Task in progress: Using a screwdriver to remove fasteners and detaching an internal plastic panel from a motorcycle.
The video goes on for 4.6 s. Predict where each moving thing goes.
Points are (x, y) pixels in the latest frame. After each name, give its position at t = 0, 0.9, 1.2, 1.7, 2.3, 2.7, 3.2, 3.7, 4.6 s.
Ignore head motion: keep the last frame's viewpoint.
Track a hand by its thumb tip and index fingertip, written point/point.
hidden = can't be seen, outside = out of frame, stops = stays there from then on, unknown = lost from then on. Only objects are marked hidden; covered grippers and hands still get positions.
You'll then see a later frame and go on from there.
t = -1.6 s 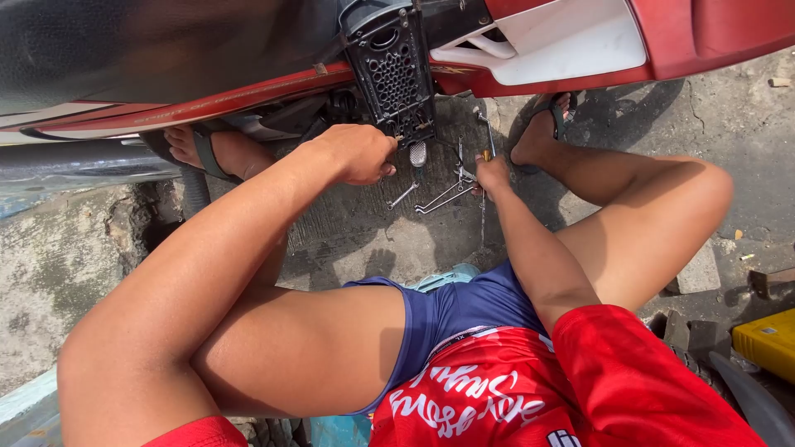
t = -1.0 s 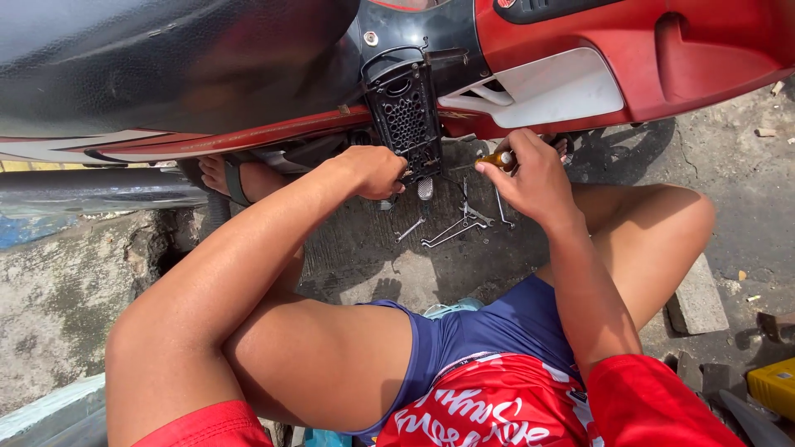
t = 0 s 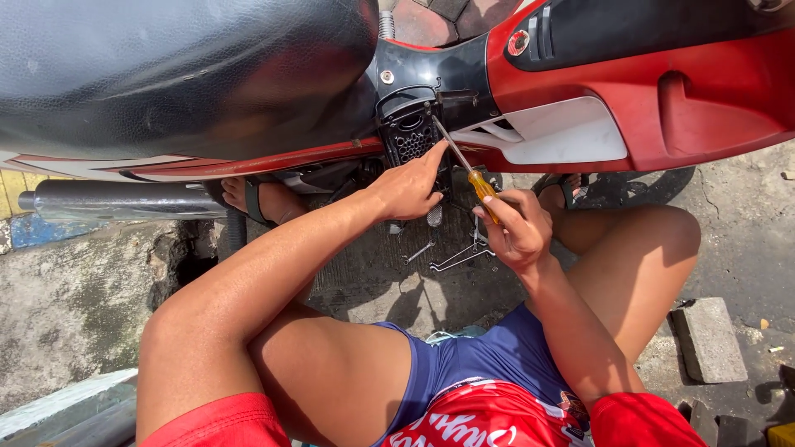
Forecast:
yellow-handled screwdriver: (475, 178) (467, 174) (467, 173) (471, 162) (470, 158) (459, 160) (462, 154) stops
left hand: (436, 198)/(442, 142) (434, 198)/(442, 141) (433, 198)/(442, 142) (430, 201)/(440, 149) (423, 199)/(432, 151) (417, 188)/(421, 141) (424, 191)/(428, 147) (422, 192)/(423, 155) (418, 195)/(418, 164)
right hand: (480, 207)/(483, 198) (473, 204)/(477, 193) (475, 201)/(476, 192) (473, 182)/(482, 168) (476, 170)/(473, 156) (462, 180)/(457, 158) (471, 163)/(472, 141) (476, 169)/(466, 151) (472, 171)/(467, 163)

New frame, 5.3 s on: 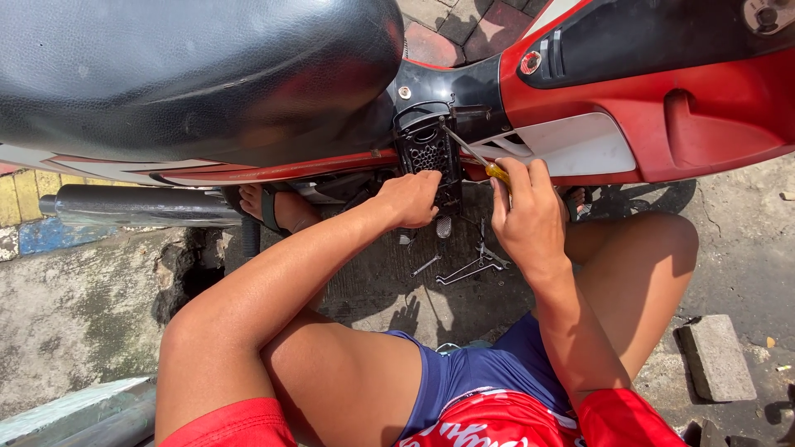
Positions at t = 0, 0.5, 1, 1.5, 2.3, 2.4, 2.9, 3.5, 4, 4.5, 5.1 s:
yellow-handled screwdriver: (491, 169) (483, 171) (492, 168) (493, 169) (498, 170) (496, 170) (487, 167) (490, 167) (496, 168) (505, 162) (509, 161)
left hand: (433, 210)/(433, 183) (432, 211)/(431, 185) (431, 213)/(430, 189) (431, 213)/(429, 189) (431, 215)/(429, 192) (431, 215)/(429, 192) (432, 215)/(429, 192) (432, 216)/(429, 191) (432, 214)/(429, 190) (459, 218)/(449, 207) outside
right hand: (496, 179)/(498, 162) (467, 188)/(504, 157) (497, 177)/(505, 164) (501, 172)/(521, 158) (499, 170)/(523, 153) (511, 171)/(521, 157) (489, 182)/(487, 172) (499, 180)/(498, 163) (513, 168)/(518, 155) stops

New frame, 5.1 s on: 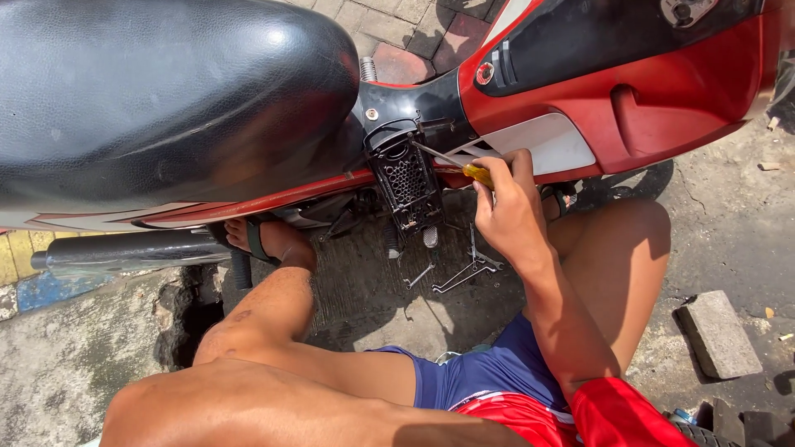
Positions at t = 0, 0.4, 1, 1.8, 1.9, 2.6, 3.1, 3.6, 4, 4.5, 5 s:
yellow-handled screwdriver: (470, 170) (492, 143) (458, 172) (452, 183) (450, 184) (453, 188) (457, 189) (460, 188) (461, 187) (468, 184) (473, 183)
left hand: outside (431, 373)/(444, 371) outside (394, 185)/(390, 168) (392, 189)/(388, 168) (423, 222)/(446, 163) (428, 231)/(452, 176) (425, 232)/(452, 172) (427, 232)/(453, 172) (422, 232)/(447, 172) (406, 225)/(407, 199)
right hand: (479, 178)/(477, 159) (501, 160)/(496, 136) (473, 183)/(465, 162) (460, 194)/(460, 176) (455, 197)/(454, 178) (461, 201)/(459, 184) (464, 196)/(471, 184) (449, 203)/(470, 179) (464, 197)/(472, 183) (479, 188)/(484, 174) (484, 187)/(493, 179)

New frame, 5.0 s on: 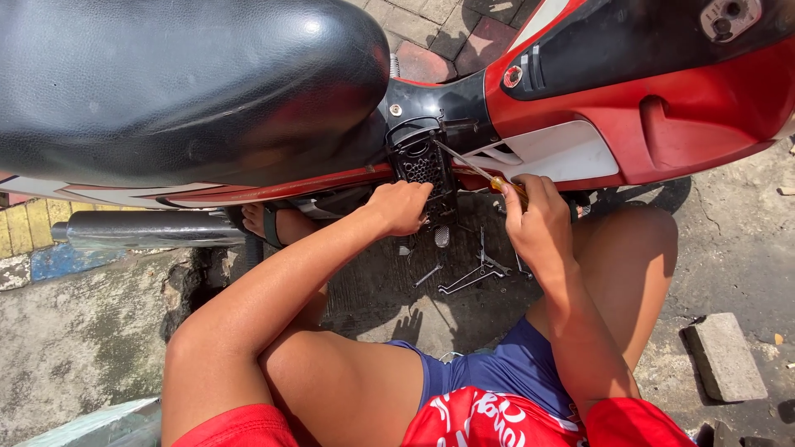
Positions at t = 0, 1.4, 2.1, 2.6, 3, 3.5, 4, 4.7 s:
yellow-handled screwdriver: (496, 183) (514, 230) (530, 267) (519, 261) (520, 258) (516, 235) (506, 189) (487, 185)
left hand: (422, 220)/(425, 195) (453, 221)/(463, 220) (476, 306)/(477, 305) (471, 313)/(470, 314) (474, 297)/(474, 300) (486, 216)/(478, 213) (477, 157)/(472, 148) (467, 162)/(463, 155)
right hand: (507, 187)/(516, 179) (528, 239)/(526, 228) (528, 271)/(531, 264) (512, 264)/(519, 256) (512, 260)/(518, 252) (528, 242)/(531, 232) (515, 208)/(526, 190) (496, 205)/(502, 188)

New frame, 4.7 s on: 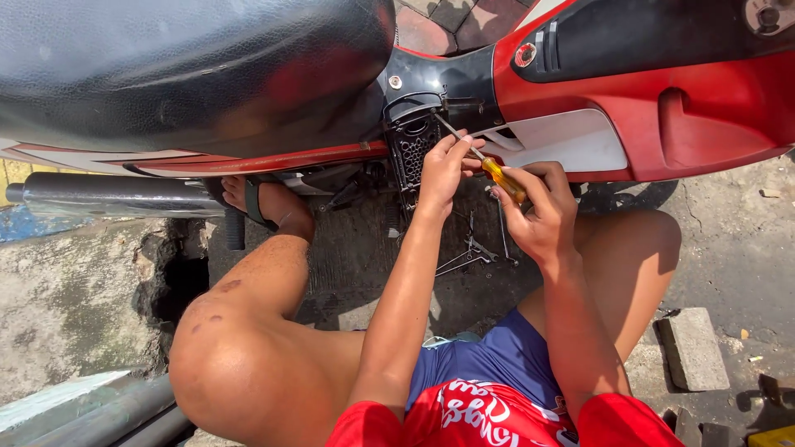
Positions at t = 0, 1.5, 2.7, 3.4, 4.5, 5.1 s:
left hand: (468, 138)/(464, 130) (467, 135)/(473, 129) (467, 132)/(481, 131) (484, 134)/(484, 159) (494, 148)/(487, 150) (506, 167)/(529, 156)
right hand: (497, 185)/(506, 167) (501, 176)/(501, 163) (489, 171)/(505, 158) (505, 159)/(517, 147) (502, 190)/(512, 148) (523, 180)/(547, 156)

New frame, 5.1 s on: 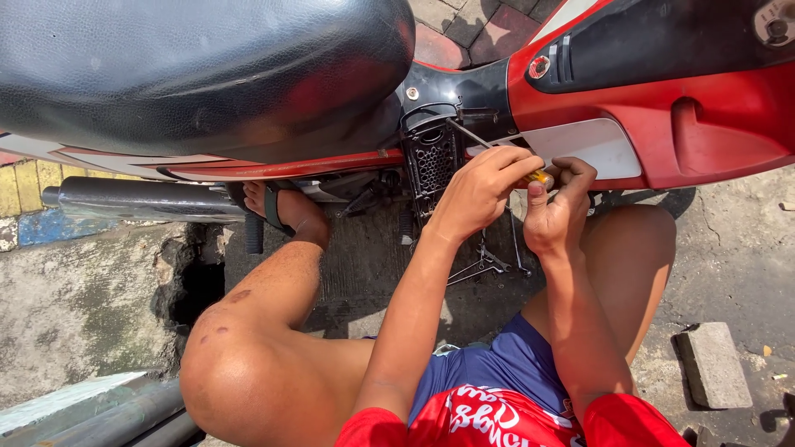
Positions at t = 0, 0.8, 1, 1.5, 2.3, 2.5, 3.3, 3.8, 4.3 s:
left hand: (519, 173)/(542, 163) (531, 171)/(537, 156) (534, 173)/(539, 160) (515, 179)/(545, 149) (520, 173)/(536, 156) (517, 172)/(533, 155) (513, 175)/(529, 154) (512, 171)/(525, 152) (507, 169)/(521, 148)
right hand: (536, 186)/(559, 164) (531, 175)/(540, 163) (531, 173)/(552, 162) (529, 174)/(538, 167) (528, 177)/(547, 169) (527, 181)/(543, 167) (515, 183)/(534, 168) (519, 178)/(526, 168) (525, 179)/(535, 164)

